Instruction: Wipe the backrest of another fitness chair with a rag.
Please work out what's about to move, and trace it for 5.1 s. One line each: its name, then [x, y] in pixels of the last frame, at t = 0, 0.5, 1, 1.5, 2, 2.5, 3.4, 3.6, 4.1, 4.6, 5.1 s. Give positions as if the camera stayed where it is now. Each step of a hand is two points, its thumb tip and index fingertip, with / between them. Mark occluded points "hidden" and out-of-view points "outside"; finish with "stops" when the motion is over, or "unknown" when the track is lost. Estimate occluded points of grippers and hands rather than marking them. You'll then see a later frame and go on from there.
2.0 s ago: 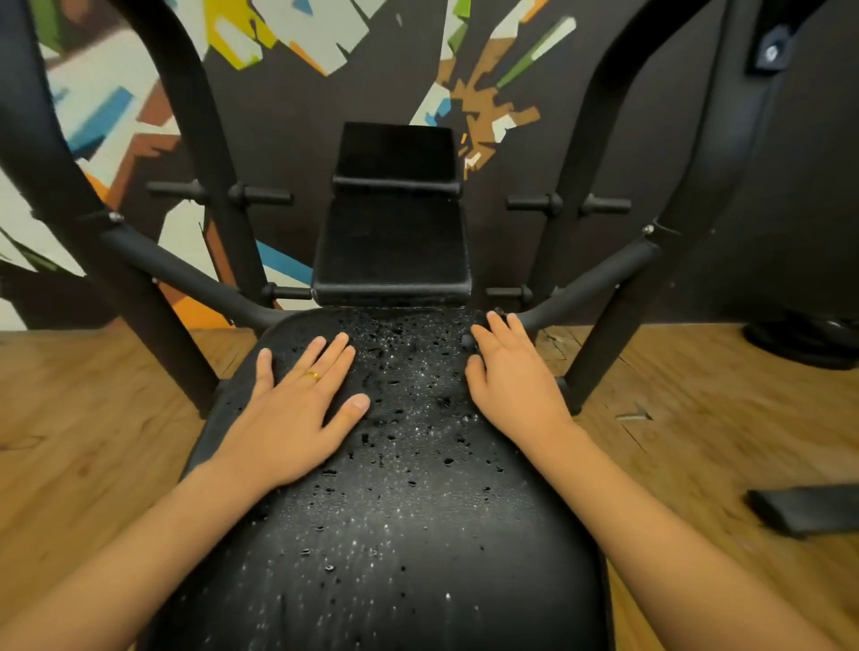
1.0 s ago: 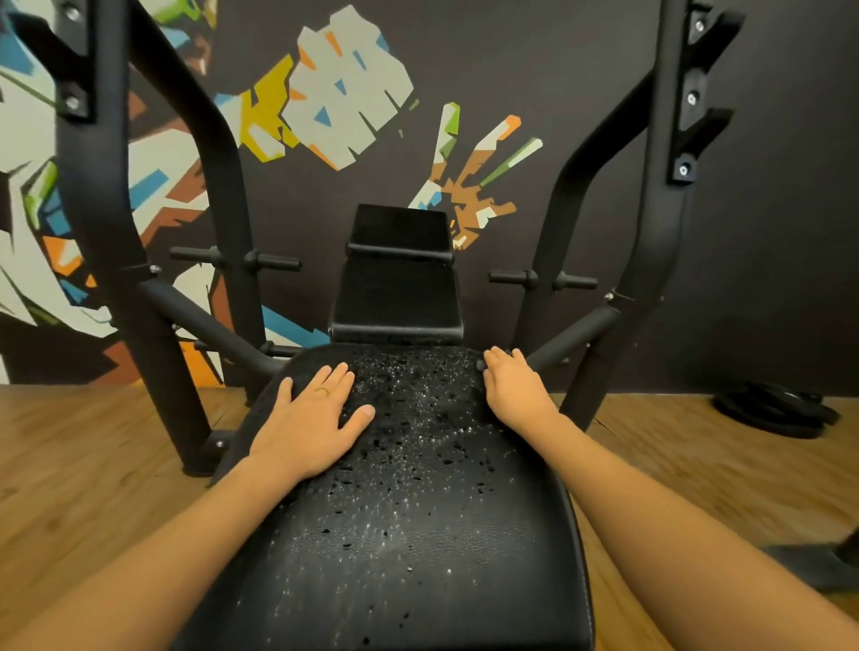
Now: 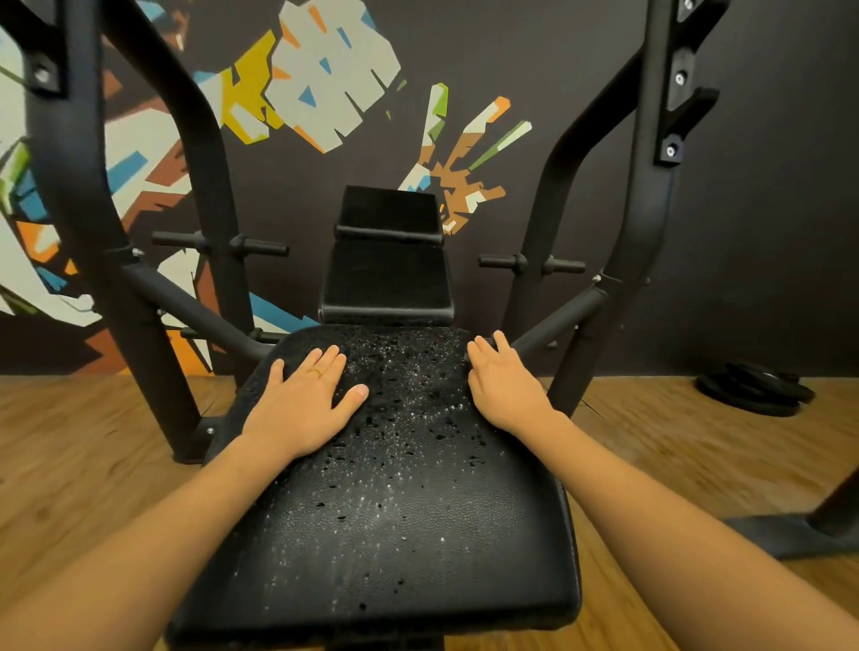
dark grey and purple rag: [471, 357] [472, 354] [463, 334] [486, 366] [495, 382] [498, 398] [504, 432] [507, 444] [514, 480] [518, 485] [505, 532]
right hand: [473, 367]/[476, 349] [479, 360]/[478, 354] [472, 344]/[470, 335] [497, 373]/[493, 361] [506, 387]/[506, 372] [503, 415]/[498, 372] [507, 434]/[509, 399] [512, 461]/[514, 418] [522, 507]/[523, 457] [525, 510]/[521, 458] [545, 601]/[496, 571]

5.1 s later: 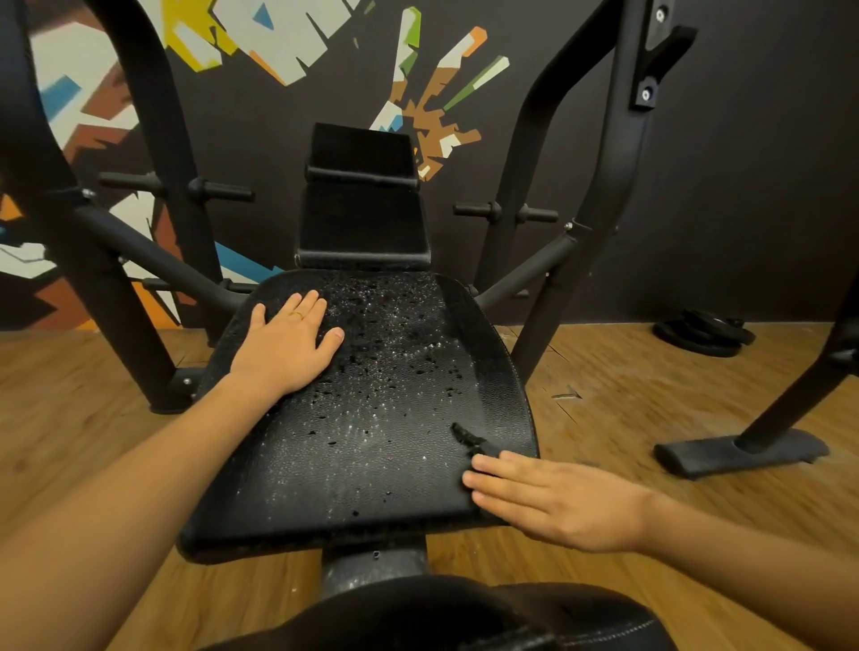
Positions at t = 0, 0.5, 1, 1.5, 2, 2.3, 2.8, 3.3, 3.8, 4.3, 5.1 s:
dark grey and purple rag: [479, 450] [416, 451] [382, 456] [434, 492] [462, 505] [462, 515] [460, 522] [441, 520] [386, 509] [302, 525] [256, 496]
left hand: [337, 325]/[319, 293] [338, 325]/[321, 293] [337, 324]/[324, 292] [397, 453]/[398, 392] [453, 520]/[492, 470] [443, 511]/[480, 478] [444, 507]/[490, 482] [431, 519]/[466, 476] [377, 510]/[402, 456] [282, 523]/[330, 477] [262, 504]/[245, 419]
right hand: [512, 502]/[471, 481] [447, 509]/[409, 477] [416, 506]/[378, 476] [461, 511]/[452, 432] [481, 377]/[470, 344] [472, 375]/[470, 361] [464, 378]/[468, 354] [462, 379]/[465, 351] stops

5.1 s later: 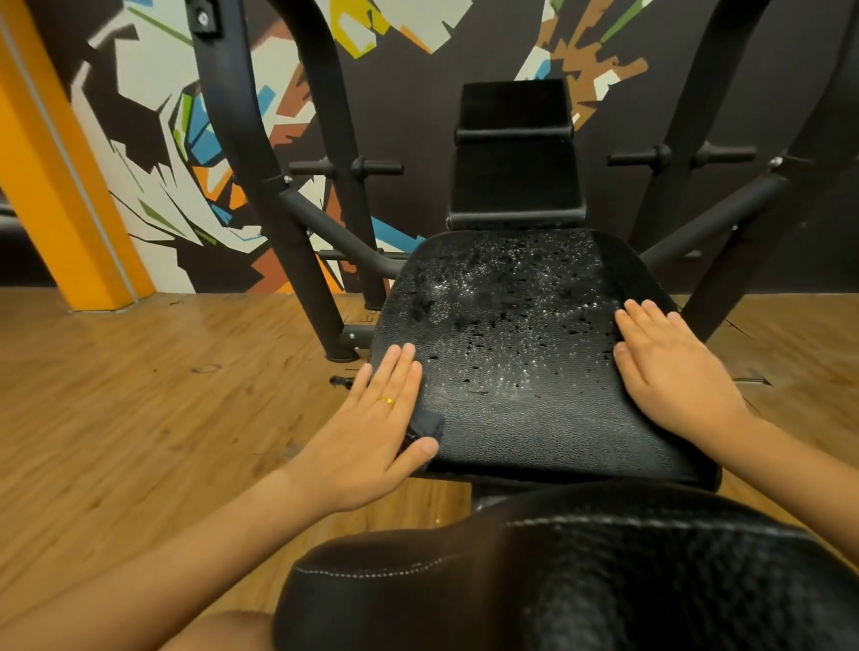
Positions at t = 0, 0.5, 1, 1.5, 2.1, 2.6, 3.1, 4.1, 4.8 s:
dark grey and purple rag: [423, 425] [388, 429] [371, 399] [382, 359] [393, 320] [404, 277] [413, 251] [417, 262] [422, 249]
left hand: [428, 433]/[413, 361] [418, 418]/[381, 347] [402, 407]/[364, 342] [386, 353]/[383, 312] [389, 340]/[393, 302] [400, 307]/[401, 275] [408, 269]/[409, 246] [398, 298]/[411, 268] [416, 271]/[420, 246]

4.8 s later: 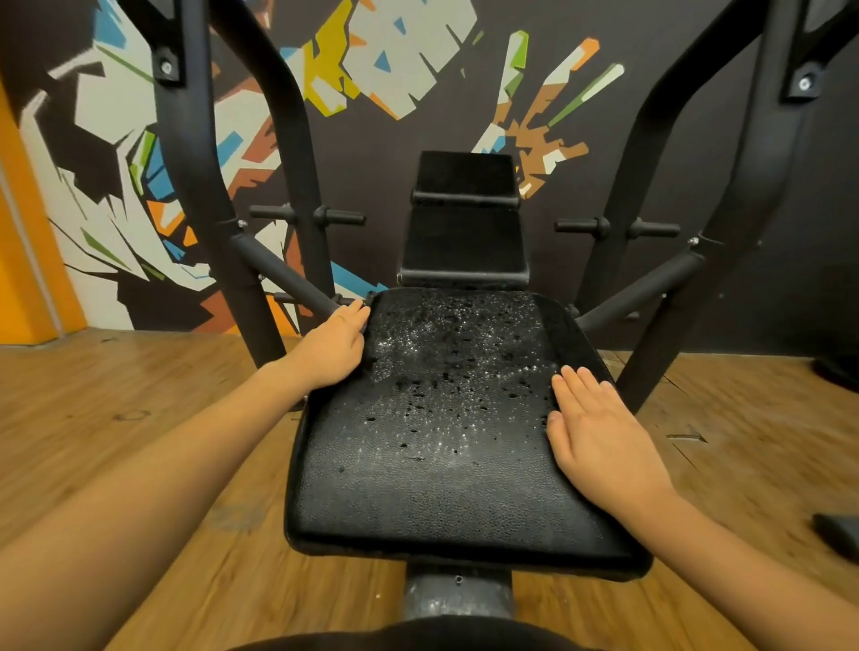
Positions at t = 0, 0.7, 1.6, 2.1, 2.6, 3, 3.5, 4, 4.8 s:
dark grey and purple rag: [369, 303] [375, 289] [361, 321] [360, 326] [352, 329] [352, 366] [465, 492] [449, 493] [466, 499]
left hand: [361, 326]/[368, 300] [365, 323]/[369, 317] [351, 354]/[356, 321] [347, 365]/[351, 328] [343, 370]/[345, 335] [346, 405]/[345, 364] [439, 526]/[480, 489] [377, 486]/[369, 417] [365, 479]/[350, 425]
right hand: [553, 413]/[562, 383] [551, 411]/[559, 378] [553, 414]/[562, 383] [552, 412]/[561, 380] [554, 413]/[562, 382] [555, 414]/[563, 381] [566, 420]/[573, 390] [501, 472]/[474, 430] [487, 506]/[466, 456]

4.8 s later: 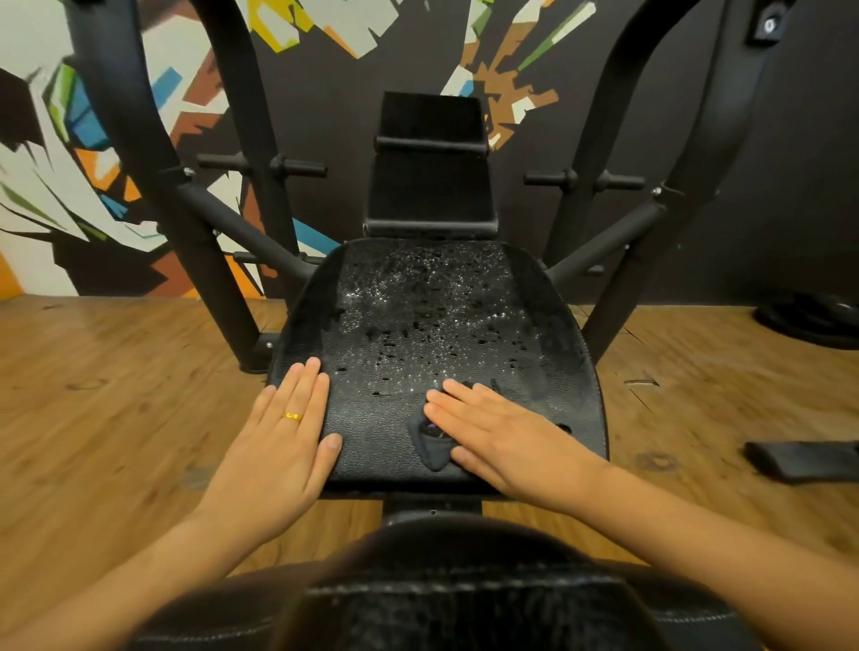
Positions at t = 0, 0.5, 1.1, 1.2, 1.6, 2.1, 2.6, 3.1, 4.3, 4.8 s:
dark grey and purple rag: [436, 440] [510, 431] [536, 349] [533, 351] [532, 365] [533, 349] [522, 308] [518, 298] [511, 300] [508, 278]
left hand: [336, 428]/[318, 378] [348, 407]/[318, 346] [362, 383]/[322, 340] [363, 384]/[323, 341] [371, 373]/[330, 326] stops
right hand: [457, 446]/[435, 402] [533, 445]/[505, 399] [546, 358]/[548, 316] [543, 363]/[545, 315] [531, 379]/[526, 328] [530, 364]/[538, 312] [525, 316]/[532, 293] [521, 301]/[526, 305] [498, 252]/[503, 254] [511, 276]/[512, 266]

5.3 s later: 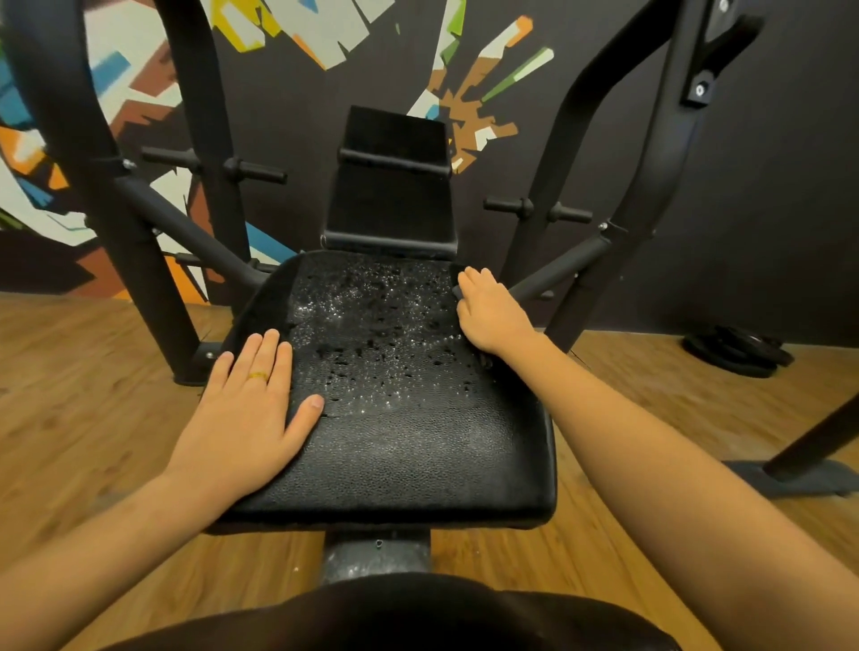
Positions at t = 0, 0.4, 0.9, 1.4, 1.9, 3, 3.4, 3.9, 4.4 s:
dark grey and purple rag: [459, 294] [479, 358] [488, 395] [446, 416] [398, 417] [395, 480] [395, 473] [417, 457] [218, 562]
left hand: [319, 395]/[281, 348] [319, 394]/[282, 346] [316, 395]/[284, 345] [314, 395]/[282, 344] [315, 397]/[283, 347] [391, 484]/[421, 422] [412, 480]/[414, 396] [407, 468]/[406, 403] [333, 451]/[323, 374]
right hand: [463, 298]/[466, 295] [486, 367]/[485, 334] [499, 416]/[489, 366] [468, 432]/[455, 387] [412, 437]/[411, 389] [492, 392]/[494, 354] stops

